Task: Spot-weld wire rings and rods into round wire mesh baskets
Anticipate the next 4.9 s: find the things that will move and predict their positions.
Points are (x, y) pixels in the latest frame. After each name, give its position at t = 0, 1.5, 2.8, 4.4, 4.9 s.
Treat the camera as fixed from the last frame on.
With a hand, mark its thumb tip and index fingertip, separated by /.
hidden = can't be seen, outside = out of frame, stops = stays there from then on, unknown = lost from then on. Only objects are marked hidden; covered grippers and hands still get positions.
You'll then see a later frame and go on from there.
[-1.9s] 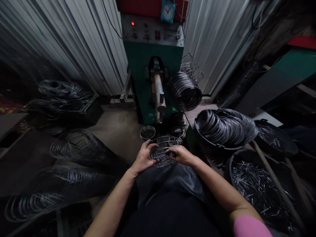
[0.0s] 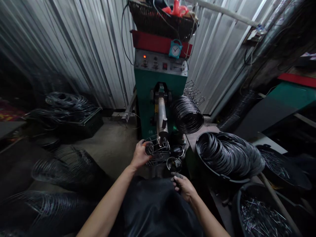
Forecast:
round wire mesh basket: (158, 151) (156, 168) (159, 161) (155, 151) (154, 149)
bunch of short metal rods: (177, 176) (170, 175) hidden (187, 177) (190, 183)
right hand: (173, 177)/(173, 174) (169, 181)/(166, 174) (164, 167)/(158, 164) (185, 171)/(186, 168) (188, 175)/(189, 175)

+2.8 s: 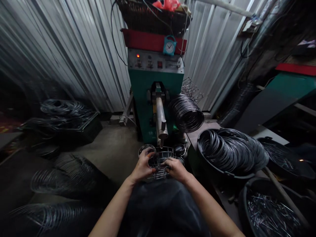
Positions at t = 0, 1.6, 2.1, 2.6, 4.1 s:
round wire mesh basket: (160, 163) (156, 152) (155, 151) (162, 167) (168, 173)
bunch of short metal rods: hidden (191, 177) (194, 182) (193, 182) (173, 180)
left hand: (157, 167)/(158, 154) (153, 160)/(141, 144) (152, 158)/(142, 145) (161, 179)/(151, 157) (162, 181)/(161, 159)
right hand: (166, 168)/(160, 166) (188, 170)/(189, 168) (192, 174)/(193, 174) (187, 183)/(185, 179) (170, 182)/(166, 181)

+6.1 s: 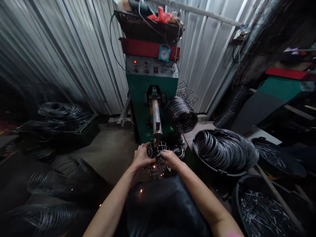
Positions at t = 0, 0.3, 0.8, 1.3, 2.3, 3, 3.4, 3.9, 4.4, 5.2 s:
round wire mesh basket: (157, 157) (155, 155) (156, 155) (154, 153) hidden (154, 171) (158, 173) (158, 168) (155, 161) (157, 154)
bunch of short metal rods: hidden hidden (181, 180) (183, 181) (188, 182) (165, 170) (165, 175) (162, 173) (166, 167) (171, 158)
left hand: (154, 159)/(150, 144) (155, 156)/(150, 142) (155, 157)/(150, 141) (154, 152)/(148, 139) unknown
right hand: (161, 159)/(157, 158) (159, 155)/(157, 151) (179, 180)/(181, 175) (182, 180)/(182, 178) (185, 177)/(185, 175) (165, 177)/(161, 170) (162, 177)/(157, 177) (160, 174)/(157, 172) (158, 165)/(154, 163) (164, 160)/(166, 157)

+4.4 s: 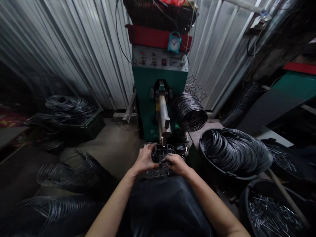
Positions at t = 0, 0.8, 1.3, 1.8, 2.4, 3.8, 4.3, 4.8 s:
round wire mesh basket: (161, 160) (164, 152) (161, 149) (158, 149) (162, 171) (162, 158) (163, 158) (162, 150)
bunch of short metal rods: (173, 167) (179, 158) (185, 177) (193, 181) hidden hidden hidden (175, 161)
left hand: (158, 164)/(157, 144) (161, 155)/(156, 138) (161, 148)/(154, 135) (155, 156)/(143, 143) (158, 180)/(155, 158) (162, 159)/(159, 142) (162, 157)/(158, 141) (162, 150)/(156, 135)
right hand: (165, 164)/(161, 162) (172, 159)/(174, 156) (182, 172)/(182, 170) (186, 180)/(185, 178) (172, 178)/(168, 171) (165, 158)/(162, 158) (167, 158)/(162, 156) (170, 161)/(168, 156)

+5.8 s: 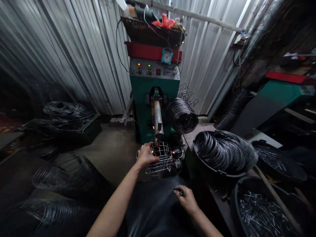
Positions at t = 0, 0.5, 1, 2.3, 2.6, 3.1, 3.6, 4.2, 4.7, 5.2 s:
round wire mesh basket: (159, 159) (158, 158) (159, 155) (59, 169) (55, 169) (51, 171) (63, 166) stops
round wire mesh basket: hidden hidden hidden hidden (142, 172) (134, 184) (152, 206) (154, 192) stops
steel wire ring: hidden hidden hidden hidden hidden hidden hidden hidden (129, 130) (104, 143)
steel wire ring: hidden hidden hidden hidden hidden hidden hidden hidden (199, 143) (167, 178)
bunch of short metal rods: (179, 192) hidden hidden hidden (162, 166) (157, 176) hidden hidden hidden (182, 162)
left hand: (158, 158)/(153, 143) (156, 141)/(152, 145) (142, 158)/(145, 155) (59, 178)/(64, 178) (59, 176)/(56, 177) (65, 176)/(69, 169) (140, 193)/(139, 181) (136, 177)/(133, 169) (136, 138)/(136, 132) (101, 131)/(98, 125)
right hand: (175, 188)/(173, 189) (161, 140)/(160, 142) (162, 139)/(163, 142) unknown

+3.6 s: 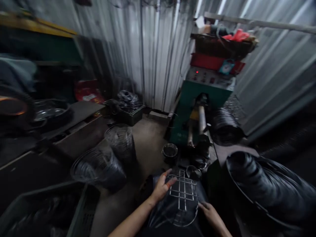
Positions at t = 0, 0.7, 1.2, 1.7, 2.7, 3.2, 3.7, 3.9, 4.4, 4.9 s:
round wire mesh basket: (182, 196) (186, 186) (186, 186) (186, 186) (182, 197) (181, 199) (180, 198) (181, 197) (185, 196) (187, 195)
steel wire ring: hidden hidden (170, 126) (157, 130) (156, 191) (156, 189) (156, 188) (156, 187) (179, 167) (184, 191)
steel wire ring: hidden hidden (238, 163) (197, 181) (180, 201) (180, 200) (178, 200) (179, 199) (183, 198) (183, 199)
bunch of short metal rods: hidden hidden hidden (216, 172) (200, 198) (201, 198) (201, 199) (201, 197) (200, 192) (205, 190)
left hand: (173, 180)/(171, 171) (169, 166)/(167, 159) (173, 135)/(174, 130) (159, 120)/(157, 116) (169, 189)/(168, 180) (169, 192)/(168, 180) unknown
right hand: (198, 197)/(198, 204) (232, 145)/(229, 147) (244, 150)/(241, 150) (212, 171)/(207, 170) (198, 196)/(194, 189) (197, 197)/(195, 191) (196, 196)/(194, 191) (196, 195)/(195, 192) (196, 189)/(192, 183) (201, 186)/(197, 182)

